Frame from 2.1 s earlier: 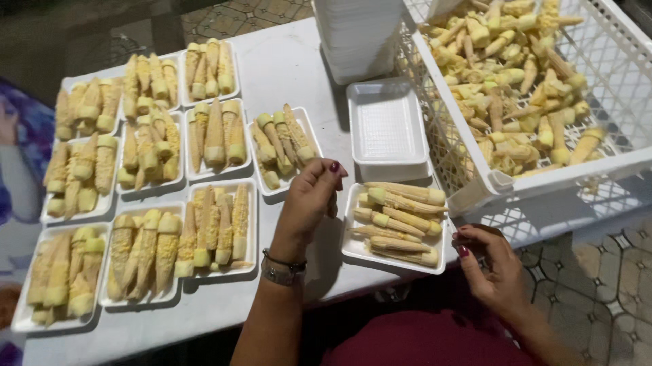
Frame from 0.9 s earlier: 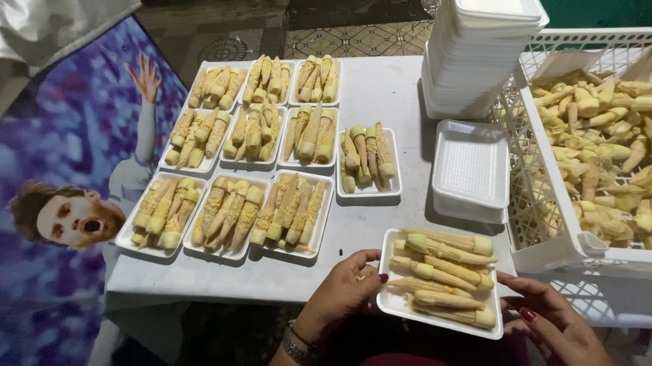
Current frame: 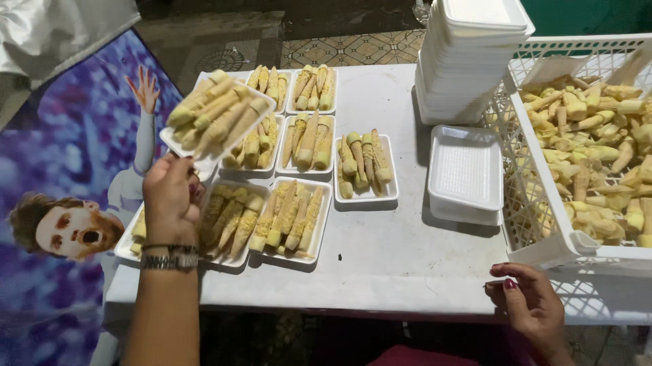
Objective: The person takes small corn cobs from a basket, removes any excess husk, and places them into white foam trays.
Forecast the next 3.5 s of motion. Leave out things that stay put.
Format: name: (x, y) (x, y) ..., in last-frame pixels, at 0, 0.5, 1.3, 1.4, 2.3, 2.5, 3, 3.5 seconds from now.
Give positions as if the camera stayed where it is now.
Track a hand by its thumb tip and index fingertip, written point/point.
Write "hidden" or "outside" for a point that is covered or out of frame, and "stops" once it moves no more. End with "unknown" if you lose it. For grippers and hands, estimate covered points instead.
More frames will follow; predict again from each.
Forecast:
white foam tray filled with corn cobs: (217, 120) (221, 98) (229, 103) (232, 103) hidden hidden hidden (227, 99)
white foam tray: (466, 168) (466, 168) (466, 168) (466, 168) (462, 164) (461, 158) (454, 146) (425, 193)
left hand: (192, 160)/(192, 159) (214, 132)/(214, 128) (222, 132)/(221, 131) (216, 132)/(215, 129) (431, 173)/(408, 177) (425, 164)/(402, 175) (410, 152)/(396, 155) (376, 185)/(372, 184)
right hand: (507, 285)/(502, 270) (500, 285)/(492, 273) (498, 285)/(492, 274) (496, 286)/(490, 276) (489, 280)/(484, 271) (497, 281)/(491, 269) (501, 283)/(496, 271) (496, 280)/(491, 274)

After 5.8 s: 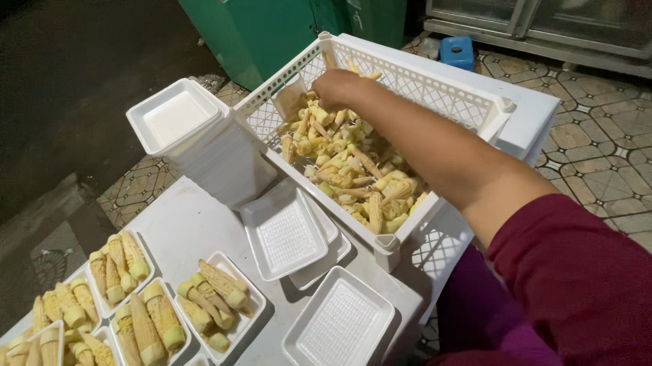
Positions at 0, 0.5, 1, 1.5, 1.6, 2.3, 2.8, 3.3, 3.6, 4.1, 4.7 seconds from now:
pale yellow baby corn cob: hidden (314, 96) (380, 243) (435, 294) (428, 293) (338, 309) (324, 300) (328, 291) (326, 290) (332, 292) (332, 291)
right hand: (326, 105)/(326, 102) (333, 95)/(328, 90) (417, 226)/(390, 223) (468, 289)/(439, 262) (457, 291)/(432, 267) (489, 348)/(471, 348) (489, 350)/(457, 332) (397, 155)/(391, 156) (356, 127)/(357, 131) (312, 146)/(305, 136) (375, 136)/(360, 121)

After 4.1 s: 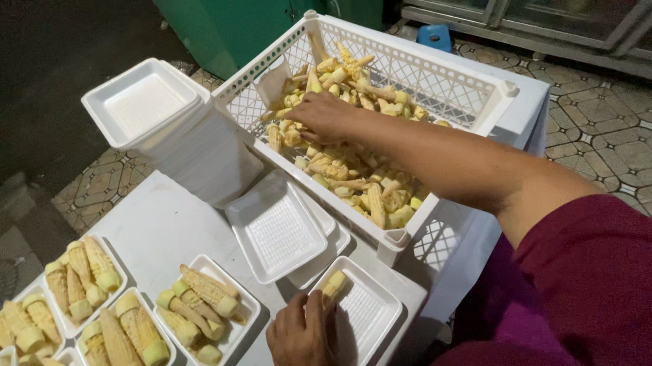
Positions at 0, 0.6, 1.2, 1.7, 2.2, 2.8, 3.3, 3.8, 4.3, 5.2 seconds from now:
deep yellow baby corn cob: hidden (350, 117) (437, 292) (410, 286) (347, 314) (344, 297) (339, 306) stops
left hand: (331, 303)/(317, 291) (325, 303)/(314, 288) (420, 316)/(415, 297) (401, 315)/(402, 302) (338, 341)/(338, 323) (338, 324)/(330, 307) (294, 309)/(279, 291) (258, 310)/(256, 297) (252, 308)/(251, 297) (283, 328)/(260, 296)
right hand: (302, 137)/(293, 127) (379, 124)/(362, 108) (478, 296)/(446, 272) (494, 325)/(467, 317) (467, 332)/(458, 322) (469, 340)/(447, 325) (439, 166)/(405, 159) (318, 89)/(308, 90) (311, 117)/(289, 114) (351, 165)/(339, 155)

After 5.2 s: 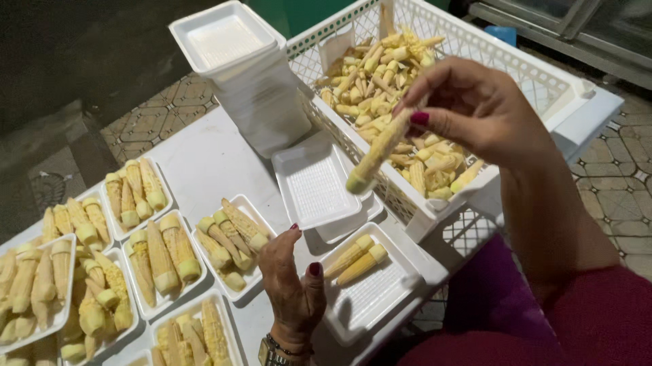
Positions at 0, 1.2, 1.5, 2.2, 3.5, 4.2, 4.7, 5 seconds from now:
long slender baby corn cob: (380, 150) (407, 227) (396, 257) (360, 280) (370, 281) stops
pale green piece of corn husk: hidden (366, 259) (289, 286) (300, 274) (311, 267) (294, 257) stops
left hand: (315, 264)/(298, 233) (357, 283)/(358, 292) (268, 294)/(278, 297) (281, 280)/(292, 283) (292, 276)/(297, 282) (296, 278)/(279, 271) (289, 274)/(288, 252) (295, 278)/(288, 249)
right hand: (418, 123)/(410, 112) (449, 227)/(455, 215) (438, 253)/(437, 242) (395, 279)/(385, 272) (410, 305)/(401, 284) (430, 112)/(422, 90) (421, 100)/(413, 86) (421, 101)/(414, 87)

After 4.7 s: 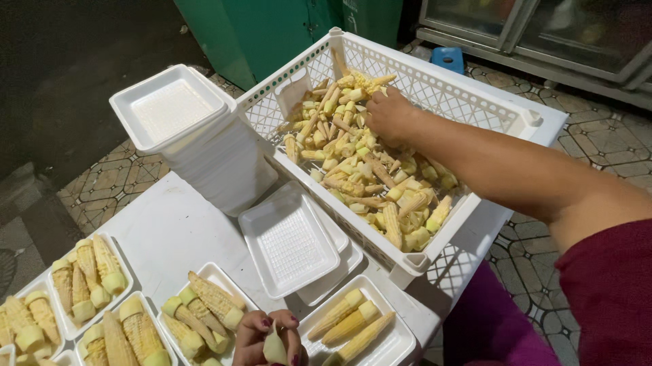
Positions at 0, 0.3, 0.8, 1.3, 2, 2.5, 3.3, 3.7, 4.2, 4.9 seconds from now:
pale green piece of corn husk: (274, 345) (273, 344) (274, 344) (280, 335) (345, 361) hidden hidden hidden hidden hidden
thick pale baby corn cob: hidden hidden (364, 94) (354, 97) (380, 283) (371, 282) (372, 288) (371, 305) (384, 342) (372, 355)
left hand: (270, 359)/(266, 332) (278, 362)/(266, 330) outside/(267, 330) (260, 349)/(272, 311) outside/(349, 309) (313, 330)/(321, 319) (311, 337)/(314, 302) (323, 334)/(328, 330) (283, 310)/(289, 313) (284, 318)/(289, 322)
right hand: (383, 135)/(374, 123) (383, 136)/(375, 123) (361, 94)/(370, 98) (367, 84)/(357, 86) (405, 360)/(382, 349) (384, 311)/(370, 292) (382, 312)/(368, 287) (375, 331)/(360, 311) outside/(386, 363) outside

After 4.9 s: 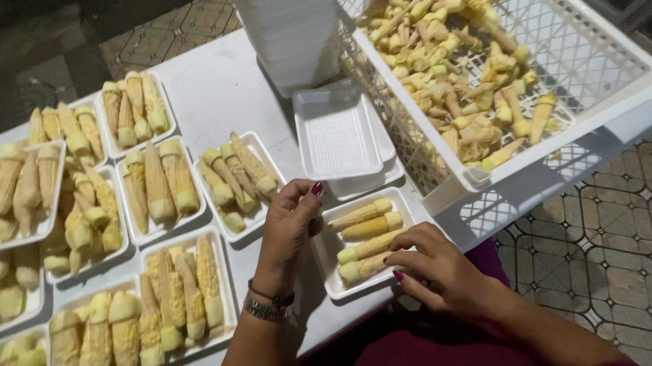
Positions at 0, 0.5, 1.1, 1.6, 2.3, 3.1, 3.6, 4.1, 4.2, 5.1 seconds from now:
bumpy yellow baby corn cob: hidden hidden hidden outside (422, 32) stops
left hand: (318, 190)/(320, 196) (300, 185)/(300, 191) (299, 192)/(299, 195) (292, 195)/(297, 196) (290, 198)/(290, 199) (291, 194)/(293, 196) (292, 196)/(295, 197) (291, 191)/(293, 193) (291, 191)/(293, 192) (294, 187)/(295, 190)
right hand: (400, 274)/(390, 259) outside (476, 10)/outside outside (495, 14)/outside (474, 30)/(480, 7) (491, 2)/outside outside outside outside

